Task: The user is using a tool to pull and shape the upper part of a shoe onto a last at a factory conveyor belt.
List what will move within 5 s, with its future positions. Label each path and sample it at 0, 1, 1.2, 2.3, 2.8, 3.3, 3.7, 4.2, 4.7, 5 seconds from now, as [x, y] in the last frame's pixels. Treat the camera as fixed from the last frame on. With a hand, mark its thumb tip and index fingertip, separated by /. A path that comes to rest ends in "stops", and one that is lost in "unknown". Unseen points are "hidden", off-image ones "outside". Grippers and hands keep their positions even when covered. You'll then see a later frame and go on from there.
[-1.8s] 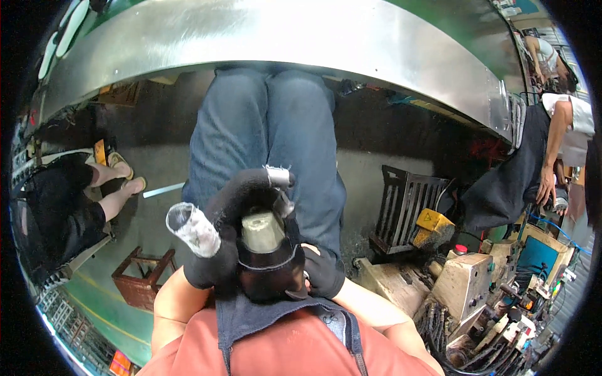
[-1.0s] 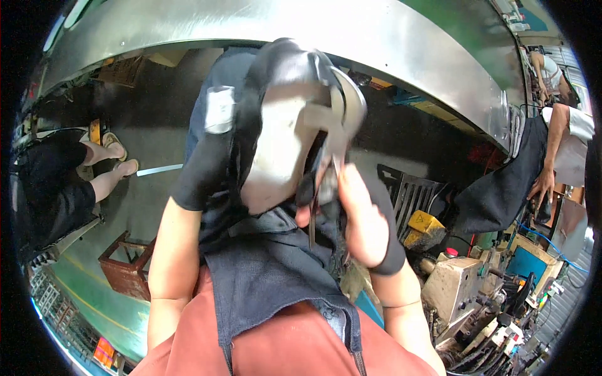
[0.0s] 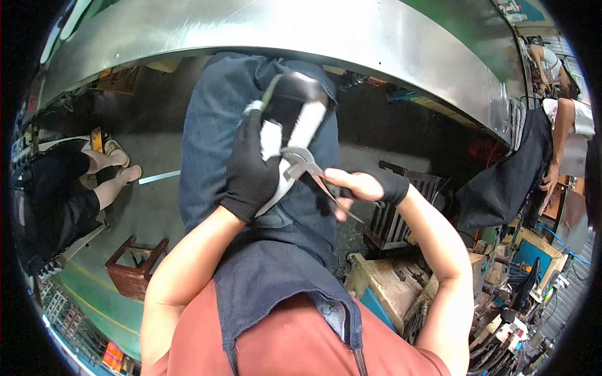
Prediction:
metal lasting pliers: [306, 164] [305, 175] [283, 185] [334, 206] [278, 180] [293, 159] [279, 157] [290, 141] [286, 155] [325, 171]
black shoe on last: [293, 132] [299, 124] [301, 127] [211, 149] [291, 128] [277, 112] [260, 120] [275, 118] [277, 124] [279, 129]
left hand: [277, 146]/[256, 109] [269, 172]/[250, 149] [276, 200]/[259, 156] [195, 143]/[165, 63] [272, 189]/[247, 143] [270, 149]/[254, 118] [239, 125]/[262, 109] [258, 119]/[254, 112] [260, 158]/[255, 110] [270, 109]/[269, 104]
right hand: [325, 177]/[328, 199] [324, 205]/[335, 212] [297, 210]/[311, 207] [343, 225]/[352, 222] [299, 193]/[318, 196] [312, 179]/[329, 176] [295, 183]/[303, 175] [307, 157]/[319, 157] [302, 177]/[312, 169] [332, 189]/[325, 205]

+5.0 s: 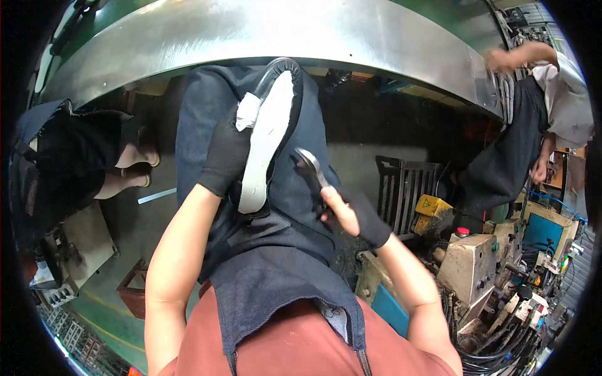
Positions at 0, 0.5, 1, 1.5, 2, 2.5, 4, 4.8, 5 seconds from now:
metal lasting pliers: [312, 169] [278, 106] [293, 120] [317, 121] [305, 113] [333, 145] hidden [263, 202] [266, 202]
black shoe on last: [268, 136] [271, 136] [260, 136] outside outside stops
black shoe on last: hidden hidden hidden outside outside [207, 80] [253, 222] [220, 155] [232, 156]
left hand: [250, 116]/[250, 112] [266, 141]/[248, 111] [265, 165]/[247, 121] outside outside [136, 95]/[154, 71] [203, 195]/[234, 167] [205, 128]/[231, 115] [223, 125]/[244, 117]
right hand: [321, 187]/[318, 203] [293, 137]/[303, 146] [306, 153]/[306, 174] [317, 131]/[301, 150] [317, 103]/[301, 114] [336, 157]/[306, 177] [285, 268]/[280, 244] [258, 230]/[259, 226] [254, 218]/[249, 198]

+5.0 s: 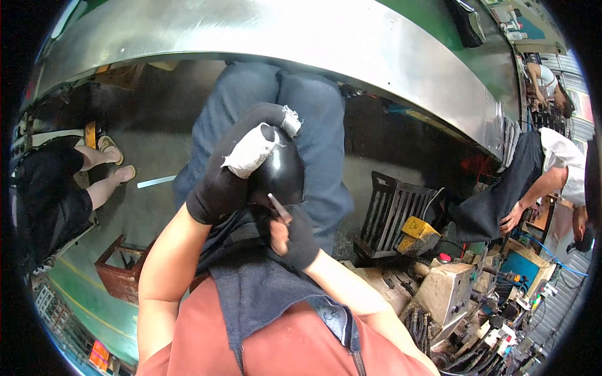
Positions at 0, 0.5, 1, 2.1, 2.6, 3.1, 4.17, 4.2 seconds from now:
metal lasting pliers: [280, 210] [288, 192] [301, 161] [329, 165] [289, 190] [291, 192] [264, 236] [254, 262]
black shoe on last: [276, 169] [273, 242] [260, 154] [300, 147] [285, 163] [294, 149] [293, 157] [293, 155]
left hand: [270, 135]/[287, 128] [266, 219]/[285, 202] [246, 124]/[237, 100] [292, 150]/[269, 118] [274, 222]/[247, 176] [282, 192]/[264, 169] [281, 211]/[261, 174] [281, 210]/[262, 175]
right hand: [266, 224]/[263, 203] [263, 263]/[255, 243] [303, 209]/[275, 231] [347, 182]/[366, 184] [304, 207]/[313, 203] [316, 220]/[324, 214] [287, 253]/[308, 239] [284, 266]/[304, 250]

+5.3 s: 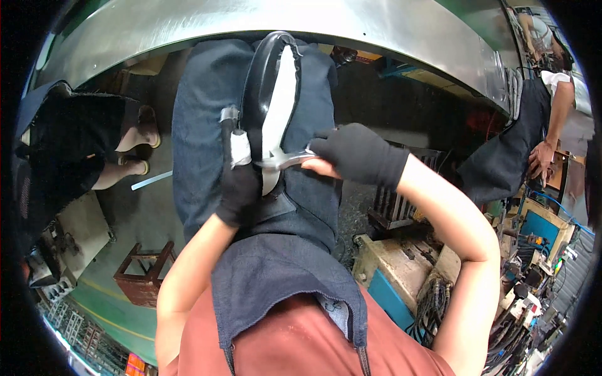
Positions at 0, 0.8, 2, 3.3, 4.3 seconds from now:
metal lasting pliers: [285, 160] [277, 136] [272, 154] [323, 104] [264, 140]
black shoe on last: [273, 108] [275, 113] [282, 107] outside outside
black shoe on last: hidden hidden hidden outside [234, 131]
left hand: [253, 146]/[247, 130] [236, 93]/[277, 102] [265, 144]/[249, 108] outside [194, 46]/[246, 58]
right hand: [305, 164]/[323, 162] [302, 160]/[315, 164] [308, 173]/[313, 161] [325, 112]/[305, 128] [277, 174]/[262, 182]

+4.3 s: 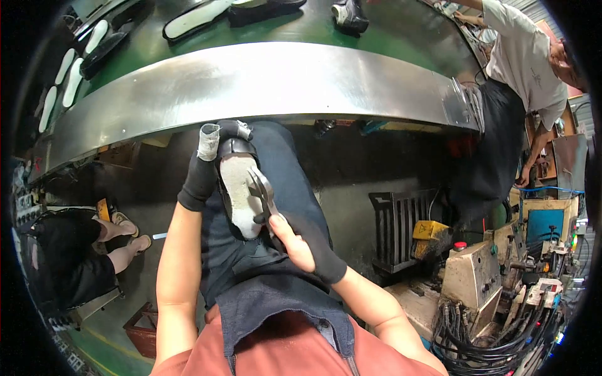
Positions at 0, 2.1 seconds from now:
metal lasting pliers: [263, 196] [271, 175]
black shoe on last: [243, 188] [256, 198]
left hand: [215, 131]/[246, 138] [239, 186]/[239, 171]
right hand: [274, 218]/[265, 227] [281, 190]/[276, 213]

